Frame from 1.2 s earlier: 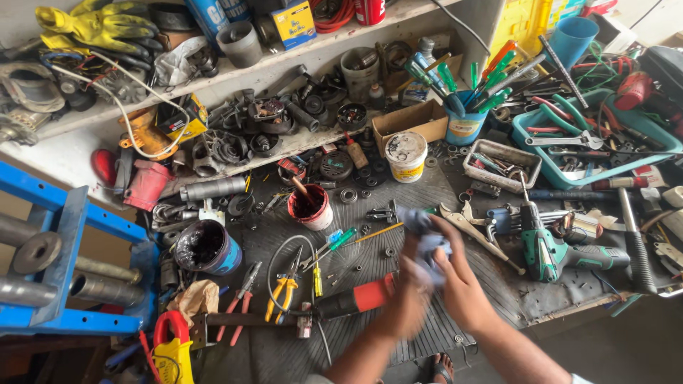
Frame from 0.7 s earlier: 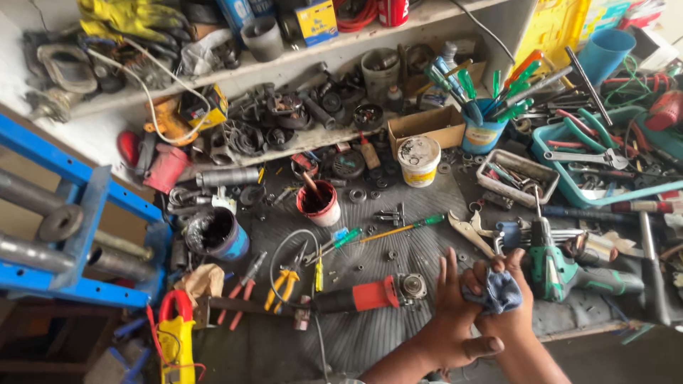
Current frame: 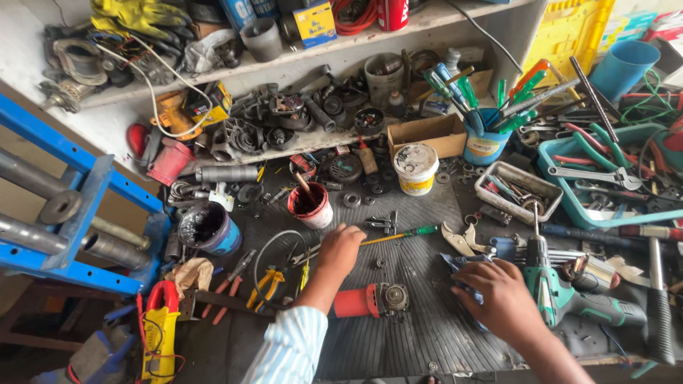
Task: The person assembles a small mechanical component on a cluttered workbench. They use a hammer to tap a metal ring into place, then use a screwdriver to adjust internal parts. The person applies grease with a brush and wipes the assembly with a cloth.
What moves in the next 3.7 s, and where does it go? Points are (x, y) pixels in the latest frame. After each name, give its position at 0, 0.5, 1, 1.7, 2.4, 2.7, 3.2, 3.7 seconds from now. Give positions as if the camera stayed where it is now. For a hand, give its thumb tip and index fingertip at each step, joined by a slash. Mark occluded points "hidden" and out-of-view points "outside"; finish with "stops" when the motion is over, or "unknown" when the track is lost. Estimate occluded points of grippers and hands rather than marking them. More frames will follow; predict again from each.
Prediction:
blue-grey cloth rag: (464, 272) (489, 268) (496, 280) (506, 296) stops
left hand: (357, 237)/(365, 232) (363, 237)/(359, 240) (364, 233)/(361, 236) (361, 233)/(361, 236) (358, 257)/(356, 254) (367, 286)/(368, 281) (383, 309)/(380, 301) (386, 311)/(381, 309)
right hand: (456, 293)/(456, 278) (470, 306)/(467, 282) (437, 283)/(441, 268) (414, 276)/(418, 269) (380, 244)/(377, 234) (372, 242)/(368, 240) (371, 239)/(370, 236) (409, 281)/(408, 278)

